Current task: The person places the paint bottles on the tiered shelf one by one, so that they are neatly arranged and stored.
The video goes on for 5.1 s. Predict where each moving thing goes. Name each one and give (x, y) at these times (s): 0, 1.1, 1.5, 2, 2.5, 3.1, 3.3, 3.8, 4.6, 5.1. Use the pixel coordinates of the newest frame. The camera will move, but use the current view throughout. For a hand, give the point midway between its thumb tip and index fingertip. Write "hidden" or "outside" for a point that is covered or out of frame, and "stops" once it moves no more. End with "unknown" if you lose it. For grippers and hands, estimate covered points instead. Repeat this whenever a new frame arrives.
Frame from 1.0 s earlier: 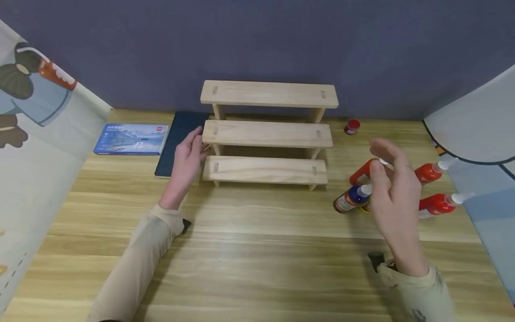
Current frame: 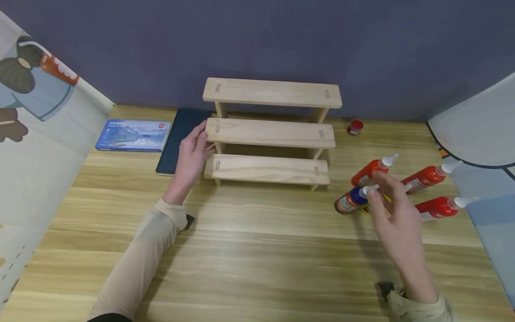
blue paint bottle: (354, 199) (354, 199) (354, 199) (355, 199) (353, 196) (352, 176) (350, 171) (346, 157) (340, 135) (334, 123)
right hand: (375, 181) (363, 195) (362, 196) (362, 196) (361, 195) (360, 171) (361, 162) (356, 148) (348, 122) (342, 110)

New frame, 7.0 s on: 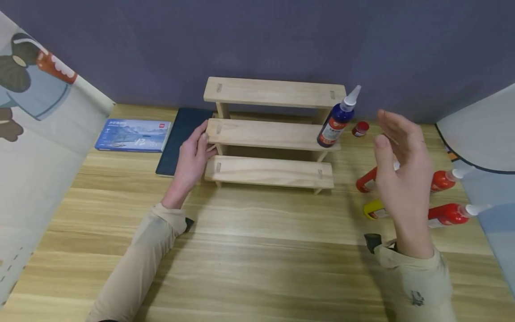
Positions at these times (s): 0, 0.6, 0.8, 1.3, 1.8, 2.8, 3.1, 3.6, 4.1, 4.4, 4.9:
yellow paint bottle: (375, 209) (375, 209) (375, 209) (375, 209) (383, 206) (381, 205) (380, 206) (379, 206) (372, 199) (364, 190) (345, 181)
right hand: (384, 122) (416, 161) (418, 171) (409, 188) (404, 198) (400, 198) (400, 198) (400, 198) (397, 187) (389, 179) (373, 169)

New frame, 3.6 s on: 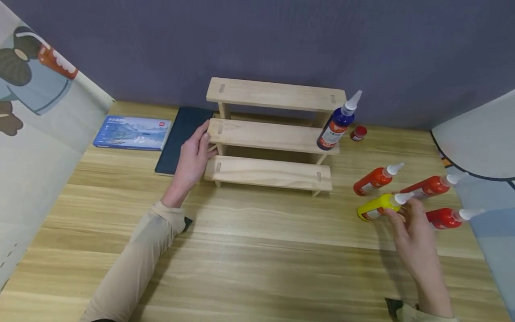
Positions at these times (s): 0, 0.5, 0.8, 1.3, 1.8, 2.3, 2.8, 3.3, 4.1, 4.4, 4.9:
yellow paint bottle: (380, 207) (375, 197) (368, 188) (354, 179) (343, 172) (339, 163) (325, 154) (309, 142) (289, 128) (284, 123) (281, 123)
right hand: (396, 201) (394, 191) (386, 182) (371, 172) (359, 164) (354, 154) (337, 144) (319, 131) (296, 115) (290, 110) (285, 109)

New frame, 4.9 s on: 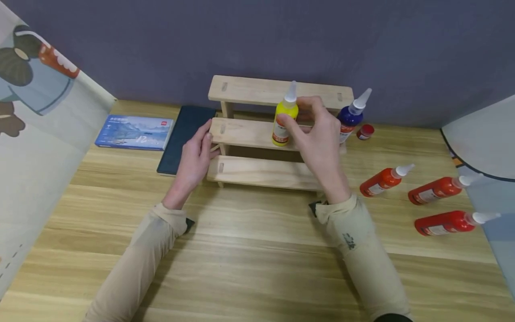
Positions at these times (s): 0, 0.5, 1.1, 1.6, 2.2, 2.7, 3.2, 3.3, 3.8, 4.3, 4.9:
right hand: (289, 107) (296, 105) (320, 124) (353, 135) (391, 143) (422, 151) (417, 164) (414, 166) (402, 172) (394, 175) (392, 177)

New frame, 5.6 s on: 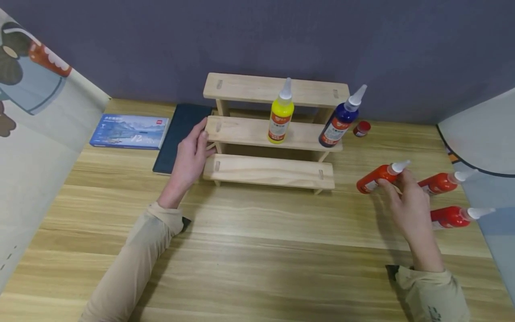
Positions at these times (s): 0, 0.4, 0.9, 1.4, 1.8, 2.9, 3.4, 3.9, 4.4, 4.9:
orange-red paint bottle: (377, 178) (377, 178) (378, 178) (378, 178) (380, 177) (373, 178) (359, 181) (337, 178) (322, 174) (312, 171)
right hand: (390, 174) (390, 174) (391, 173) (392, 174) (394, 173) (385, 174) (368, 175) (347, 173) (329, 170) (318, 166)

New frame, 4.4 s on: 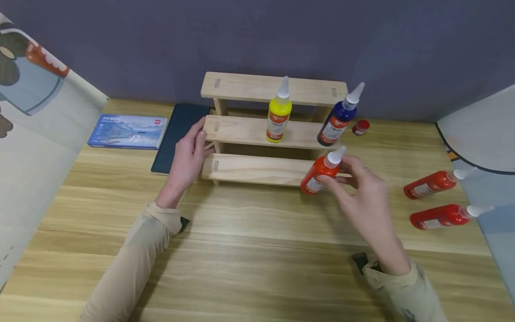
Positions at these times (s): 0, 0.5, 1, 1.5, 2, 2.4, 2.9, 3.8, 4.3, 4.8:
orange-red paint bottle: (320, 174) (310, 170) (298, 165) (283, 162) (268, 156) (250, 147) (235, 133) (217, 115) stops
right hand: (328, 169) (316, 164) (302, 156) (285, 154) (267, 148) (248, 137) (232, 123) (213, 103) (213, 102) (229, 115)

